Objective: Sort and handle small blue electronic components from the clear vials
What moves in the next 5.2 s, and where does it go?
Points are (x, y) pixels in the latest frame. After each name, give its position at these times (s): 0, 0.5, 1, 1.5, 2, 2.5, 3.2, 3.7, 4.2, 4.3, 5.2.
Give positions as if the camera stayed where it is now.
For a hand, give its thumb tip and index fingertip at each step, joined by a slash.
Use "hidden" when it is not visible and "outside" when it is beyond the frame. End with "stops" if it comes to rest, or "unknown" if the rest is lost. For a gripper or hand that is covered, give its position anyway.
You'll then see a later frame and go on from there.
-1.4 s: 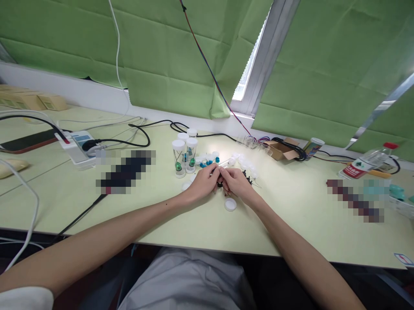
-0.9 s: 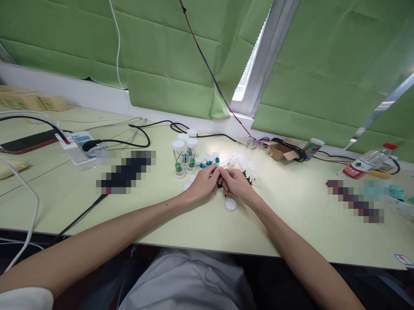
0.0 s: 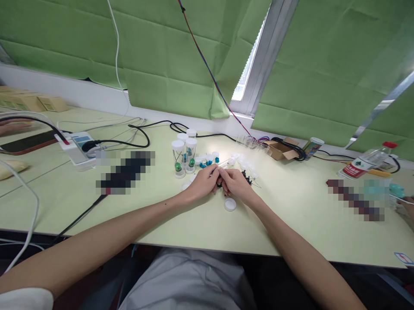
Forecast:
small blue component with wire leads: hidden hidden hidden hidden (218, 178) (218, 177) (217, 177) (212, 169) (213, 172) (213, 173) (215, 179)
left hand: (221, 168)/(218, 179) (221, 168)/(218, 179) (221, 168)/(218, 179) (221, 168)/(219, 179) (219, 166)/(217, 177) (220, 164)/(219, 177) (222, 165)/(225, 173) (221, 166)/(222, 170) (222, 182)/(220, 188) (223, 182)/(220, 187) (237, 207)/(229, 209)
right hand: (218, 167)/(222, 183) (218, 167)/(221, 182) (218, 166)/(221, 183) (218, 166)/(221, 182) (219, 165)/(220, 180) (221, 164)/(221, 180) (219, 164)/(224, 179) (228, 157)/(228, 173) stops

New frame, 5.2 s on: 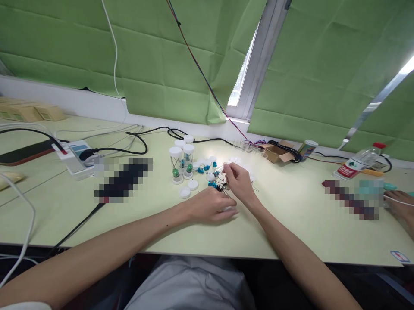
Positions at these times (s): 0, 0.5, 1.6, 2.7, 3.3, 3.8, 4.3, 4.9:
small blue component with wire leads: (213, 184) (213, 184) (225, 180) hidden hidden hidden hidden (218, 178)
left hand: (235, 212)/(228, 214) (233, 212)/(226, 217) (228, 189)/(224, 195) (225, 186)/(231, 188) (222, 179)/(227, 181) (222, 178)/(227, 179) (222, 178)/(226, 179) (226, 180)/(226, 178)
right hand: (225, 164)/(224, 176) (215, 177)/(216, 182) (230, 164)/(231, 173) (230, 166)/(230, 175) (261, 156)/(266, 152) (250, 158)/(266, 153) (252, 161)/(256, 161) (254, 153)/(254, 158)

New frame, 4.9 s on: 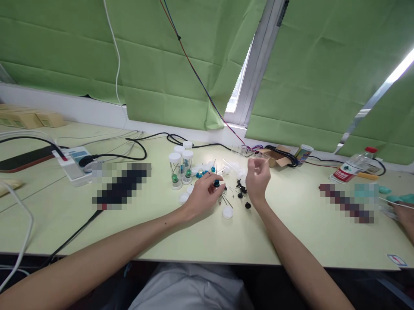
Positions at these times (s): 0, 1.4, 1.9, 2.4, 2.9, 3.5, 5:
small blue component with wire leads: (217, 183) (218, 190) (219, 188) (225, 179) (240, 172) (242, 175) (229, 176)
clear plastic vial: (256, 166) (229, 181) (222, 188) (219, 190) (217, 187) (216, 186) (214, 184)
left hand: (224, 185)/(224, 183) (231, 195)/(227, 194) (232, 194)/(227, 192) (230, 191)/(224, 191) (224, 188)/(221, 184) (224, 188)/(222, 187) (222, 186)/(219, 181)
right hand: (251, 159)/(251, 163) (225, 170)/(222, 177) (232, 164)/(230, 173) (238, 160)/(236, 169) (262, 155)/(257, 165) (263, 155)/(258, 167) (242, 165)/(251, 174)

